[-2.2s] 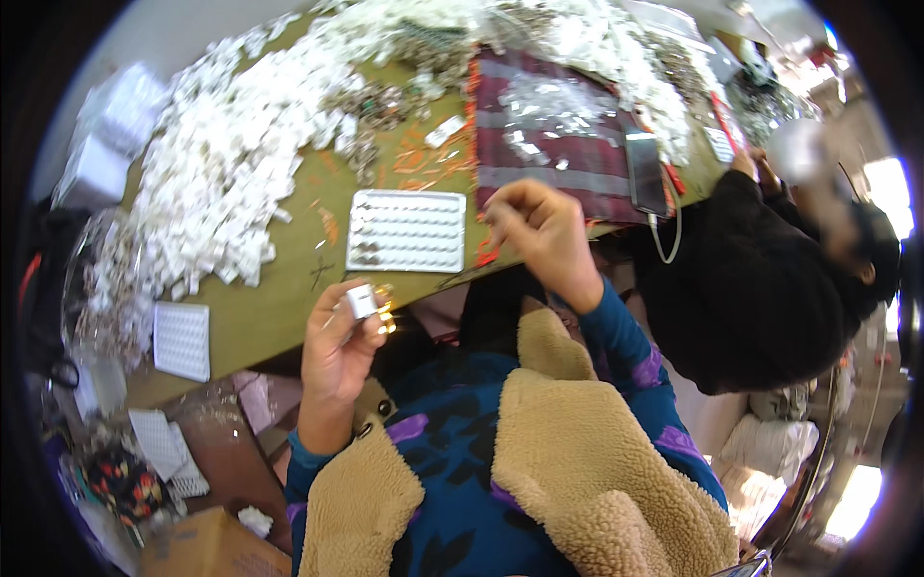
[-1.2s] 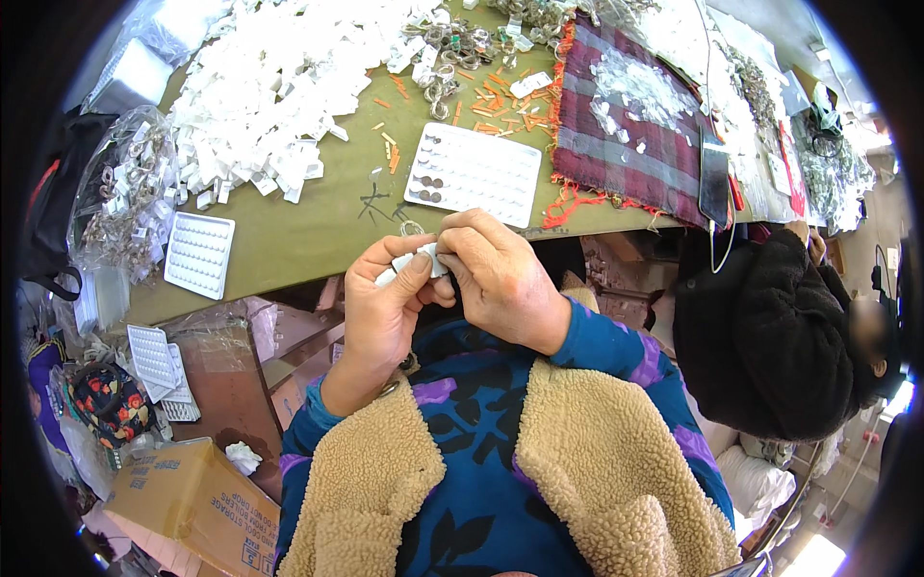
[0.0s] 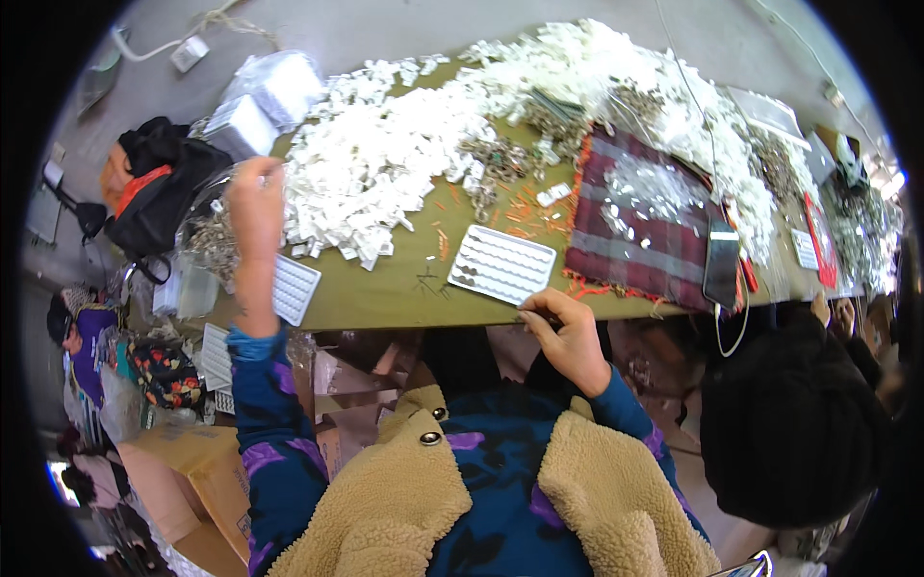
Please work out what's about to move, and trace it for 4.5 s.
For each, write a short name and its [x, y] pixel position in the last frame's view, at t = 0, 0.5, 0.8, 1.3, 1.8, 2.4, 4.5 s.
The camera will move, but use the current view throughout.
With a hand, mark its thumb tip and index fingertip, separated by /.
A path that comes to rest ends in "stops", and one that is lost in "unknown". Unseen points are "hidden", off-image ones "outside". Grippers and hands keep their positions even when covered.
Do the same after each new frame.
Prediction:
white plastic keychain casing with metal ring: hidden [480, 192] [475, 193] [488, 188] [502, 194] [494, 271] [501, 258]
left hand: [280, 166]/[274, 157] [483, 201]/[482, 184] [473, 197]/[472, 194] [479, 190]/[482, 185] [494, 188]/[503, 174] [485, 280]/[483, 282] [451, 267]/[453, 262]
right hand: [526, 313]/[527, 309] [553, 304]/[553, 299] [543, 242]/[543, 238] [497, 188]/[492, 174] [516, 201]/[512, 188] [507, 269]/[496, 260] [516, 260]/[515, 258]

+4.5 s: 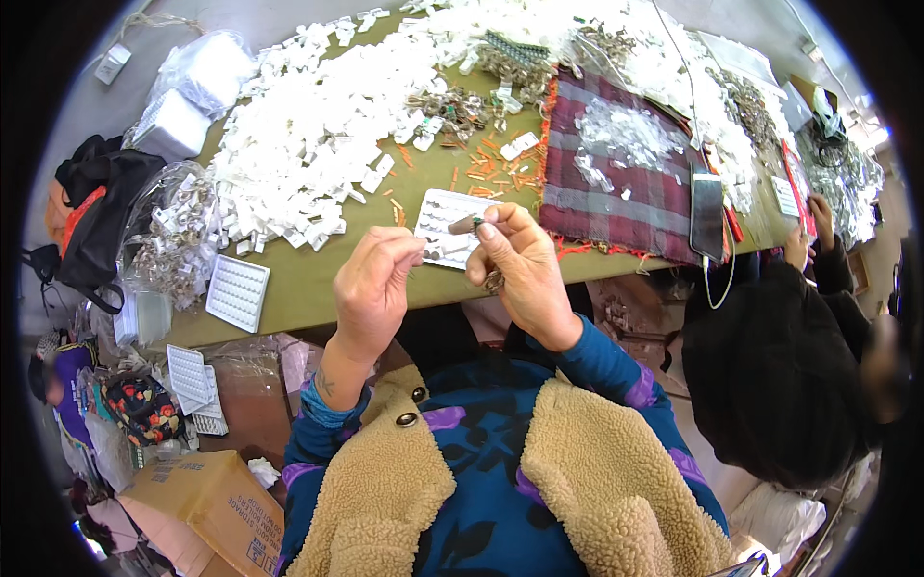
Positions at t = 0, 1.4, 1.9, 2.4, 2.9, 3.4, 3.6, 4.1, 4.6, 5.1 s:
white plastic keychain casing with metal ring: [468, 226] [407, 279] [417, 285] [420, 287] [413, 301] [403, 314] [404, 309] [418, 325] [418, 320] [411, 314]
left hand: [410, 244]/[412, 239] [413, 298]/[410, 273] [411, 296]/[423, 287] [415, 295]/[424, 286] [433, 310]/[416, 287] [419, 324]/[406, 307] [424, 320]/[406, 304] [438, 332]/[422, 317] [441, 326]/[421, 311] [431, 323]/[414, 311]
right hand: [485, 228]/[483, 224] [438, 294]/[437, 291] [438, 304]/[437, 294] [441, 317]/[437, 299] [461, 303]/[453, 295] [460, 328]/[455, 319] [459, 330]/[453, 319] [471, 336]/[471, 336] [461, 330]/[465, 319] [457, 333]/[466, 323]

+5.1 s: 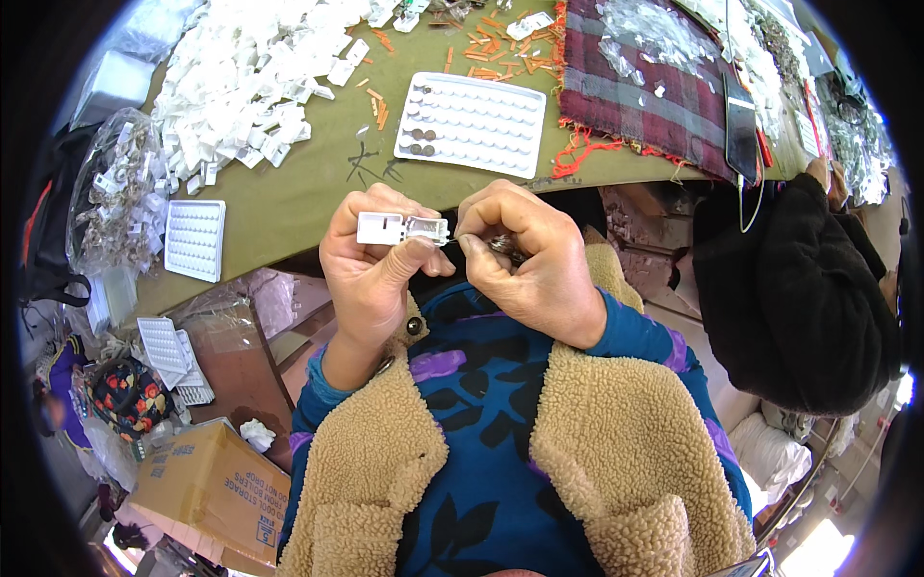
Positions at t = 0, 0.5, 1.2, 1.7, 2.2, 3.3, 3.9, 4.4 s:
white plastic keychain casing with metal ring: [403, 229] [408, 221] [393, 213] [409, 222] [403, 211] [430, 199] [445, 218] [358, 205]
left hand: [431, 239]/[406, 225] [437, 232]/[410, 217] [416, 219]/[393, 213] [437, 229]/[414, 216] [424, 214]/[406, 204] [412, 203]/[438, 187] [443, 222]/[461, 212] [345, 213]/[379, 192]
right hand: [465, 249]/[476, 237] [463, 245]/[468, 238] [454, 241]/[443, 230] [461, 235]/[464, 231] [456, 236]/[455, 226] [472, 227]/[470, 231] [479, 242]/[473, 254] [474, 171]/[470, 160]

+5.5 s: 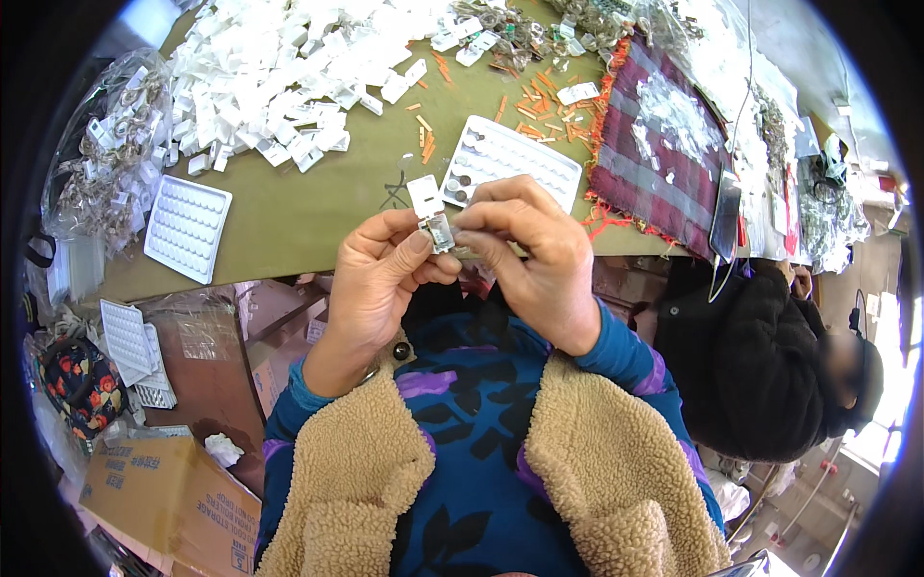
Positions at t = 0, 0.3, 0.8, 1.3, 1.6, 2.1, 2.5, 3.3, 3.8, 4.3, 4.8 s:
white plastic keychain casing with metal ring: [432, 213] [441, 230] [450, 233] [454, 233] [453, 233] [444, 233] [435, 215] [388, 218] [407, 210] [413, 224] [439, 217]
left hand: [416, 234]/[432, 213] [425, 249]/[444, 226] [434, 250]/[449, 231] [436, 252]/[452, 232] [433, 250]/[452, 231] [424, 247]/[448, 231] [418, 233]/[441, 217] [389, 228]/[403, 212] [403, 221]/[418, 205] [408, 236]/[426, 217] [422, 230]/[446, 212]
right hand: [475, 233]/[472, 217] [470, 259]/[460, 239] [464, 269]/[465, 249] [477, 264]/[482, 251] [482, 267]/[472, 249] [467, 253]/[454, 230] [454, 235]/[454, 217] [495, 193]/[494, 177] [484, 206]/[487, 195] [531, 192]/[527, 169] [489, 235]/[489, 222]

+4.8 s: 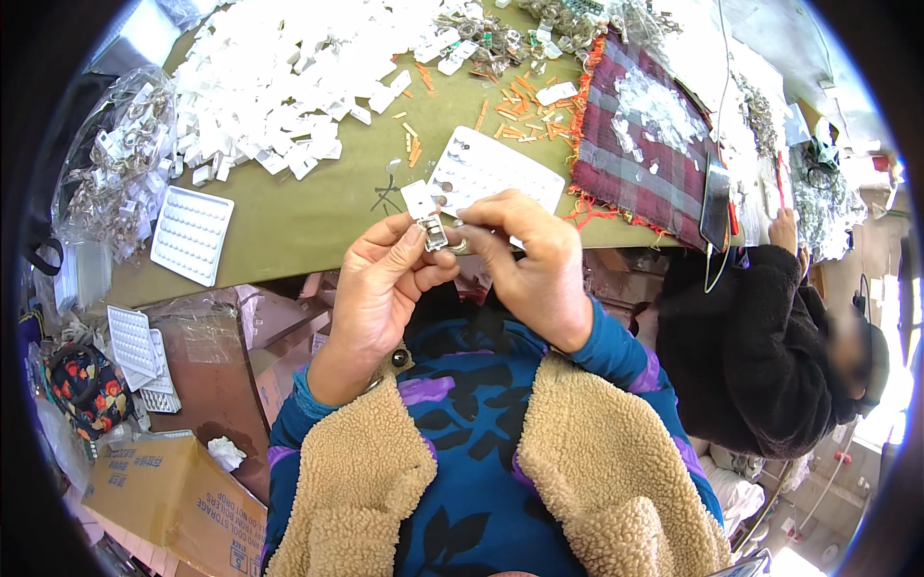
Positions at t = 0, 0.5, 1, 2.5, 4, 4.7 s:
white plastic keychain casing with metal ring: [426, 215] [425, 224] [409, 230] [433, 253] [447, 250] [444, 195]
left hand: [410, 228]/[433, 212] [414, 238]/[432, 227] [416, 247]/[430, 229] [406, 232]/[429, 230] [432, 242]/[447, 229] [425, 205]/[457, 206]
right hand: [474, 230]/[472, 216] [443, 238]/[437, 227] [443, 223]/[434, 222] [639, 185]/[641, 177] [466, 246]/[467, 240] [485, 234]/[483, 223]

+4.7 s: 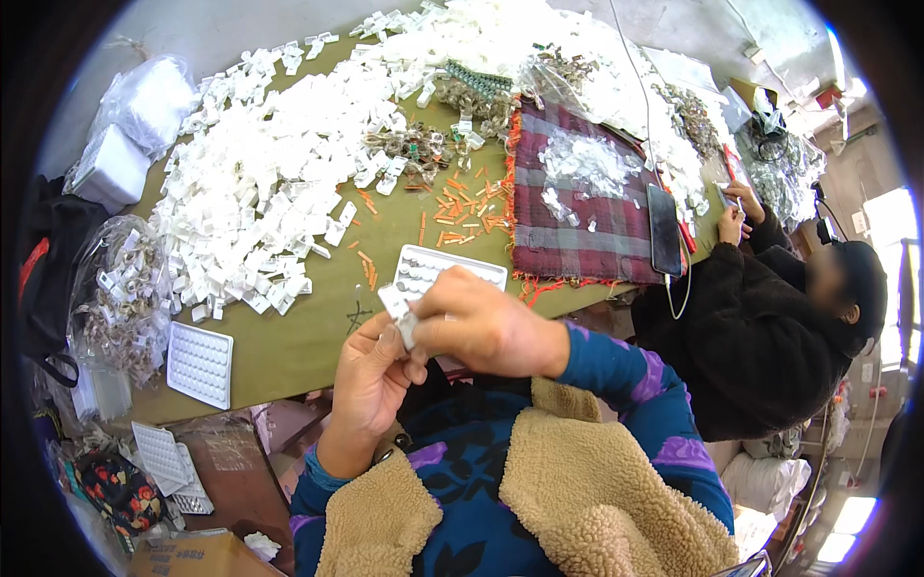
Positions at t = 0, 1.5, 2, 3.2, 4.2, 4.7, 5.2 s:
white plastic keychain casing with metal ring: [400, 314] [388, 344] [437, 381] [427, 375] [366, 347] [369, 338] [371, 340]
small green circuit board: hidden hidden [439, 324] [447, 330] [532, 187] hidden hidden
bunch of metal key rings and parts: [416, 151] [416, 151] [416, 151] [416, 151] [416, 151] [416, 151] [419, 203]
left hand: [386, 327]/[413, 321] [380, 360]/[403, 334] [442, 393]/[432, 372] [431, 390]/[427, 369] [374, 357]/[371, 340] stops
right hand: [442, 339]/[436, 332] [435, 352]/[423, 352] [449, 320]/[432, 320] [456, 333]/[444, 332] [532, 198]/[534, 195] [467, 124]/[473, 121] [458, 203]/[424, 190]

